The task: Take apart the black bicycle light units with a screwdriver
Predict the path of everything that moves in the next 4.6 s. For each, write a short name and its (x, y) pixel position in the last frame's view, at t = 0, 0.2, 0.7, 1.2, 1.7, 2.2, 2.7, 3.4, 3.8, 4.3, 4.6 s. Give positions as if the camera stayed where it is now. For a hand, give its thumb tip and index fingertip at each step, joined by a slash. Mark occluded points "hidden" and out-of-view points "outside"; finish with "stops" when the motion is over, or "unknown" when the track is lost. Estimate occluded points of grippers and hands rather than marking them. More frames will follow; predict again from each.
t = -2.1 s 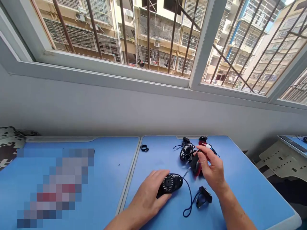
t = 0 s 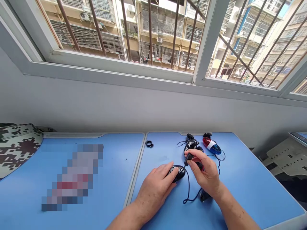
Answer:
black bicycle light body: (176, 173) (175, 173) (176, 173) (175, 173) (173, 179) (179, 190) (183, 192) (176, 181) stops
black-handled screwdriver: (188, 159) (189, 159) (189, 158) (191, 159) (194, 158) (191, 158) (195, 157) (194, 156) (193, 157) stops
left hand: (138, 176)/(145, 169) (137, 177)/(145, 169) (138, 176)/(145, 170) (138, 178)/(145, 170) (135, 193)/(143, 167) (142, 205)/(145, 185) (144, 204)/(151, 177) (136, 188)/(143, 172) (137, 186)/(142, 175) stops
right hand: (156, 161)/(154, 152) (153, 160)/(156, 152) (154, 160)/(154, 150) (157, 162)/(157, 149) (162, 161)/(165, 148) (158, 160)/(160, 147) (159, 157)/(162, 145) (161, 157)/(163, 145) (159, 159)/(160, 148) stops

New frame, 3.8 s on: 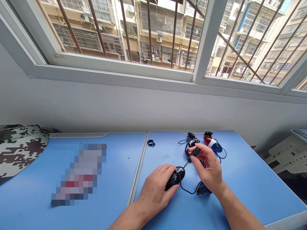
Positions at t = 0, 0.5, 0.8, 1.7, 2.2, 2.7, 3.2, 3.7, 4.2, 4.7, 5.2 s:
black bicycle light body: (175, 178) (175, 177) (175, 177) (175, 177) (176, 177) (175, 177) (175, 178) (177, 178) (180, 179) (180, 176) (176, 171)
black-handled screwdriver: (193, 155) (193, 154) (192, 156) (190, 158) (191, 159) (191, 159) (196, 160) (227, 159) (239, 192) hidden hidden
left hand: (139, 183)/(144, 173) (139, 183)/(145, 172) (139, 183)/(145, 172) (138, 184)/(146, 175) (138, 183)/(146, 175) (138, 184)/(146, 175) (137, 183)/(145, 175) (136, 179)/(144, 172) stops
right hand: (160, 157)/(161, 146) (160, 157)/(161, 145) (158, 158)/(159, 147) (158, 160)/(156, 150) (157, 161)/(156, 152) (158, 160)/(156, 150) (158, 160)/(156, 149) (172, 152)/(173, 148) (183, 178)/(182, 176) (170, 171)/(166, 162) (147, 176)/(141, 156)

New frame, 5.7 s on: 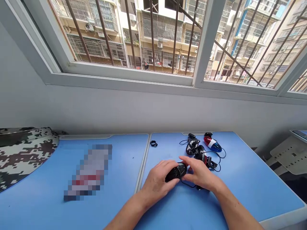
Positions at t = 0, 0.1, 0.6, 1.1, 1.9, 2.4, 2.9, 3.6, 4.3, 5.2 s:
black bicycle light body: (176, 172) (176, 172) (173, 169) (173, 170) (177, 176) (185, 185) (183, 184) (183, 182) (183, 180) (174, 170)
red, white and blue light cover: hidden hidden (183, 174) (184, 171) (182, 163) (190, 153) (166, 135) (162, 135) stops
left hand: (140, 177)/(147, 169) (140, 177)/(147, 168) (140, 174)/(144, 164) (139, 173)/(143, 164) (141, 180)/(149, 170) (146, 192)/(153, 183) (146, 193)/(153, 183) (149, 194)/(153, 184) (144, 190)/(152, 182) (141, 171)/(138, 154)
right hand: (149, 177)/(143, 158) (148, 177)/(143, 159) (149, 177)/(144, 159) (149, 173)/(144, 165) (154, 172)/(150, 162) (158, 160)/(157, 151) (136, 140)/(136, 135) (135, 142)/(134, 136) (140, 141)/(136, 143) (149, 159)/(146, 164)

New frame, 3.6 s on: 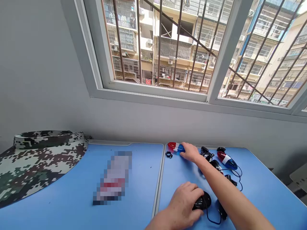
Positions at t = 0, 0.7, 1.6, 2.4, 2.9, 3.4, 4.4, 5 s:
black bicycle light body: (201, 201) (202, 200) (192, 186) (194, 184) (193, 185) (193, 184) (190, 177) (192, 181)
left hand: (165, 212)/(169, 200) (161, 206)/(168, 197) (158, 183)/(154, 166) (159, 183)/(162, 173) (159, 186)/(159, 174) (159, 185)/(157, 172) (157, 180)/(154, 170) (159, 186)/(157, 175)
right hand: (148, 153)/(147, 147) (155, 152)/(151, 154) (167, 172)/(163, 177) (170, 167)/(167, 172) (169, 171)/(166, 174) (169, 170)/(166, 173) (175, 171)/(171, 163) (141, 146)/(142, 143)

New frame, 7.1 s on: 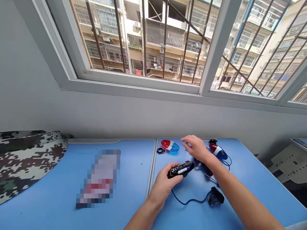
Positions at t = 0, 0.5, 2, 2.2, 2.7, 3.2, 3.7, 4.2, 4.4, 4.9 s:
black bicycle light body: (181, 169) (178, 169) (185, 167) (184, 167) (181, 169) (181, 170) (185, 168) (181, 177) (182, 181) (187, 182)
black wired switch with clamp: (216, 197) (216, 197) (216, 197) (216, 197) (216, 197) (216, 197) (216, 197) (216, 197) (216, 197) (221, 201)
left hand: (149, 176)/(147, 164) (147, 171)/(144, 160) (141, 162)/(137, 165) (135, 145)/(133, 149) (139, 140)/(137, 137) unknown
right hand: (149, 144)/(146, 142) (158, 163)/(154, 157) (161, 162)/(157, 160) (161, 162)/(156, 159) (160, 163)/(154, 160) (161, 163)/(155, 160) (162, 162)/(155, 159) (181, 161)/(175, 155) (183, 183)/(177, 174) (171, 190)/(165, 176)

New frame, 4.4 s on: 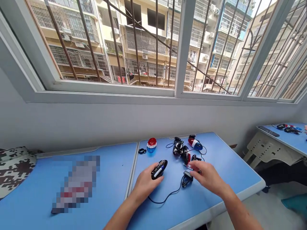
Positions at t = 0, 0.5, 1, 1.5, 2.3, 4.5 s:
black bicycle light body: (159, 169) (164, 170) (166, 170) (166, 169) (169, 165) (151, 169)
black wired switch with clamp: (187, 179) (182, 176) (177, 172) (176, 171) (176, 173) (164, 175)
left hand: (127, 175)/(128, 164) (131, 176)/(132, 164) (132, 176)/(136, 163) (133, 176)/(136, 162) (133, 174)/(133, 158) (120, 182)/(124, 166)
right hand: (158, 169)/(154, 164) (151, 180)/(145, 169) (148, 174)/(144, 165) (148, 171)/(144, 167) (147, 171)/(141, 167) unknown

